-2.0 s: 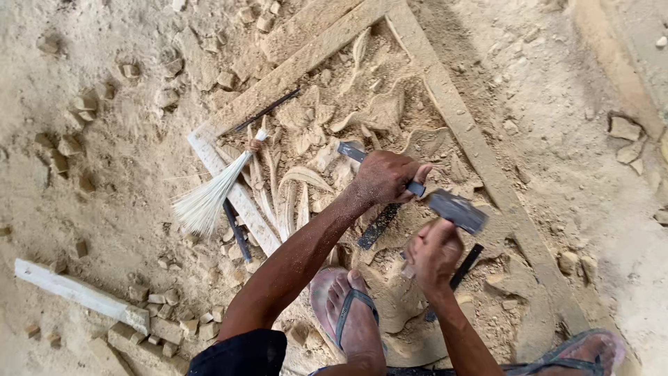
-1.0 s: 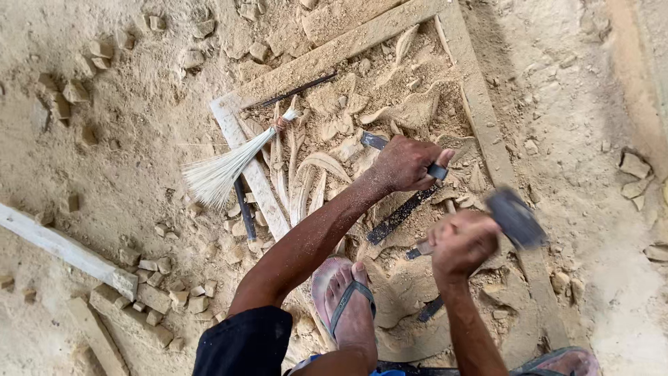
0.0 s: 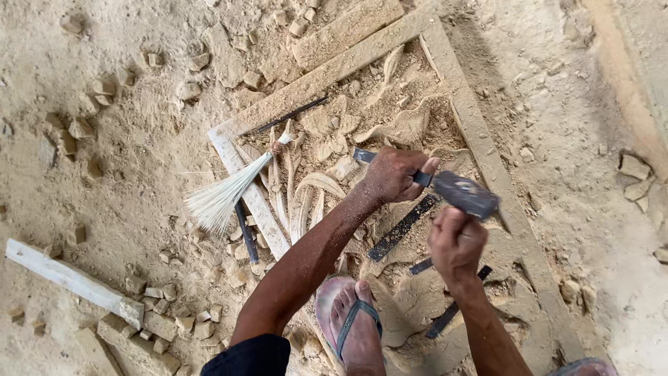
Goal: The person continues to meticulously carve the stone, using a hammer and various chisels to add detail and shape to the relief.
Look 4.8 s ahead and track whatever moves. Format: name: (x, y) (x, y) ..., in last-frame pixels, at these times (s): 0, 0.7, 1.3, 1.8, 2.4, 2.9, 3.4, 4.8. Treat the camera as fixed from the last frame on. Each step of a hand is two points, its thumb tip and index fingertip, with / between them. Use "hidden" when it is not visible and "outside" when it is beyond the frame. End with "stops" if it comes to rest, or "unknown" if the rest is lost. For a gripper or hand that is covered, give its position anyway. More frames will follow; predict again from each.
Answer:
small sledge hammer with wooden handle: (463, 197) (491, 159) (506, 184) (471, 133) (512, 227) (522, 259) (553, 265) (566, 250)
flat steel chisel: (372, 158) (377, 153) (381, 150) (372, 139) (420, 191) (419, 211) (412, 206) (401, 195)
left hand: (440, 177)/(429, 189) (438, 154)/(435, 153) (454, 161)/(448, 160) (432, 134)/(431, 141) (488, 214)/(486, 209) (490, 241)/(478, 238) (487, 221)/(476, 225) (465, 213)/(452, 210)
right hand: (444, 213)/(429, 236) (489, 171)/(459, 198) (502, 202)/(467, 223) (470, 152)/(446, 181) (498, 231)/(480, 248) (510, 266)/(492, 286) (551, 281)/(510, 292) (549, 258)/(505, 262)

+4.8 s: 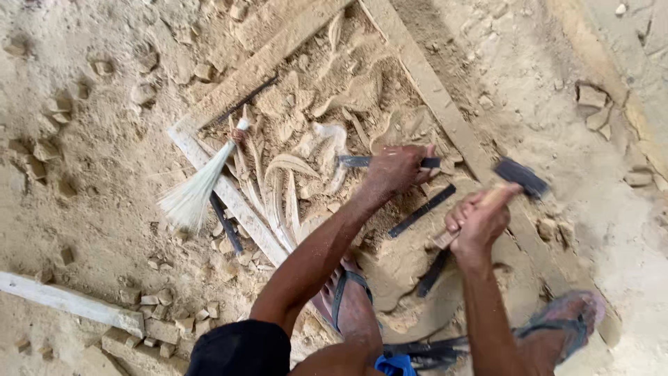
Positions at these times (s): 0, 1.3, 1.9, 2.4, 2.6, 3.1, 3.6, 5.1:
small sledge hammer with wooden handle: (519, 181) (453, 175) (466, 168) (493, 166) (502, 168) (487, 166) (466, 169) (447, 168)
left hand: (429, 168)/(418, 168) (436, 184)/(427, 177) (441, 178)/(440, 170) (434, 177)/(427, 166) (423, 165)/(414, 158) (433, 171)/(427, 163) (420, 165)/(415, 160) (421, 169)/(415, 165)
right hand: (505, 192)/(467, 205) (464, 183)/(441, 213) (478, 180)/(450, 207) (498, 182)/(462, 198) (489, 179)/(454, 196) (483, 181)/(451, 200) (463, 182)/(432, 203) (455, 182)/(428, 207)

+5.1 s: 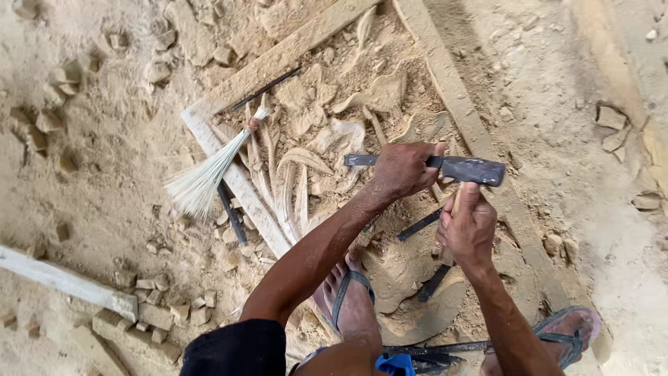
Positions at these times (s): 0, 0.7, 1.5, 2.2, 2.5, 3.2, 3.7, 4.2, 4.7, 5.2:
small sledge hammer with wooden handle: (472, 173) (469, 167) (494, 185) (523, 167) (515, 187) (477, 196) (479, 192) (541, 240) (488, 179) (474, 173)
flat steel chisel: (373, 161) (374, 156) (387, 177) (389, 165) (384, 165) (384, 169) (383, 165) (400, 172) (391, 157) (382, 158)
left hand: (441, 171)/(435, 166) (437, 165)/(433, 168) (460, 175)/(447, 184) (456, 173)/(450, 170) (450, 179)/(440, 178) (444, 190)/(435, 188) (442, 188)/(433, 187) (473, 196)/(455, 204) (455, 176)/(452, 169) (443, 184)/(444, 175)
right hand: (479, 188)/(447, 211) (481, 184)/(449, 207) (489, 191)/(457, 215) (523, 181)/(483, 202) (511, 198)/(471, 213) (489, 210)/(454, 226) (488, 213)/(453, 227) (530, 246)/(489, 257) (496, 193)/(460, 211) (484, 190)/(453, 213)

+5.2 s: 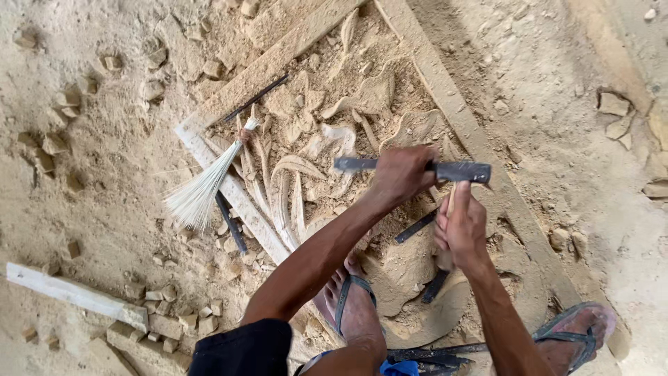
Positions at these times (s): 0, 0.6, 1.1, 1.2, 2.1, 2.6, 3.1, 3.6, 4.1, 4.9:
small sledge hammer with wooden handle: (462, 174) (487, 189) (495, 213) (496, 211) (494, 222) (474, 191) (479, 179) (487, 168) (511, 175) (503, 215)
flat steel chisel: (372, 164) (377, 168) (381, 182) (375, 178) (373, 172) (369, 166) (380, 164) (385, 161) (384, 162) (385, 180)
left hand: (435, 186)/(435, 177) (442, 187)/(438, 182) (457, 191)/(445, 201) (454, 180)/(442, 199) (444, 189)/(434, 189) (447, 168)/(434, 185) (455, 170)/(445, 171) (454, 171)/(447, 165) (449, 169)/(443, 163) (459, 201)/(443, 210)
right hand: (474, 192)/(445, 216) (483, 202)/(449, 223) (492, 223)/(464, 245) (492, 223)/(468, 248) (485, 236)/(452, 250) (474, 211)/(451, 235) (480, 193)/(455, 222) (506, 187)/(468, 210) (506, 185)/(466, 205) (501, 227)/(467, 247)

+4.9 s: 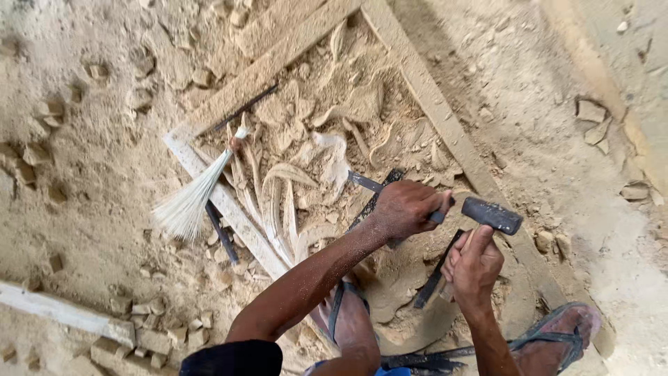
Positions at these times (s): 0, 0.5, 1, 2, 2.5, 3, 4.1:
small sledge hammer with wooden handle: (491, 218) (480, 252) (468, 205) (473, 165) (486, 172) (491, 130) (477, 166)
flat steel chisel: (376, 187) (370, 183) (374, 173) (366, 164) (373, 179) (363, 167) (370, 172)
left hand: (448, 206)/(433, 215) (427, 224)/(425, 217) (438, 199)/(427, 192) (366, 185)/(368, 187) (446, 170)/(435, 184) (427, 137)/(423, 149) (439, 169)/(434, 167)
right hand: (489, 230)/(457, 250) (462, 260)/(447, 272) (474, 221)/(441, 239) (479, 178)/(443, 199) (486, 187)/(458, 219) (505, 149)/(472, 187) (489, 181)/(457, 207)

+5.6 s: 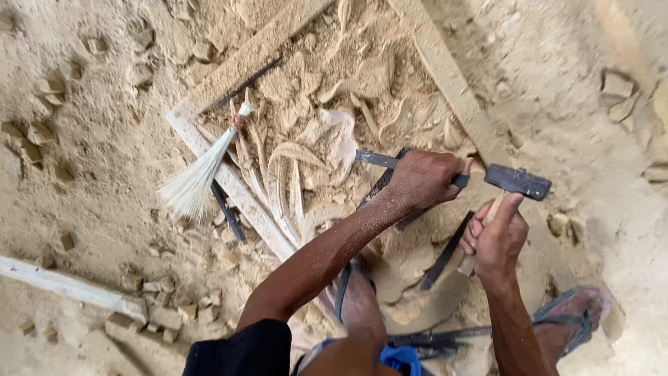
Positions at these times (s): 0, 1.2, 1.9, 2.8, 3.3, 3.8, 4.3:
small sledge hammer with wooden handle: (516, 185) (493, 172) (482, 176) (506, 194) (475, 175) (521, 208) (521, 179)
flat steel chisel: (391, 162) (367, 158) (381, 158) (397, 169) (376, 162) (386, 163) (389, 154)
left hand: (457, 189)/(453, 187) (435, 167)/(431, 165) (446, 178)/(443, 172) (462, 194)/(455, 192) (443, 182)/(436, 179) (456, 182)/(446, 181) (459, 167)/(451, 168)
right hand: (523, 204)/(478, 223) (488, 187)/(445, 209) (494, 193)/(454, 215) (508, 209)/(466, 229) (484, 193)/(452, 220) (512, 220)/(468, 234) (513, 193)/(468, 209)

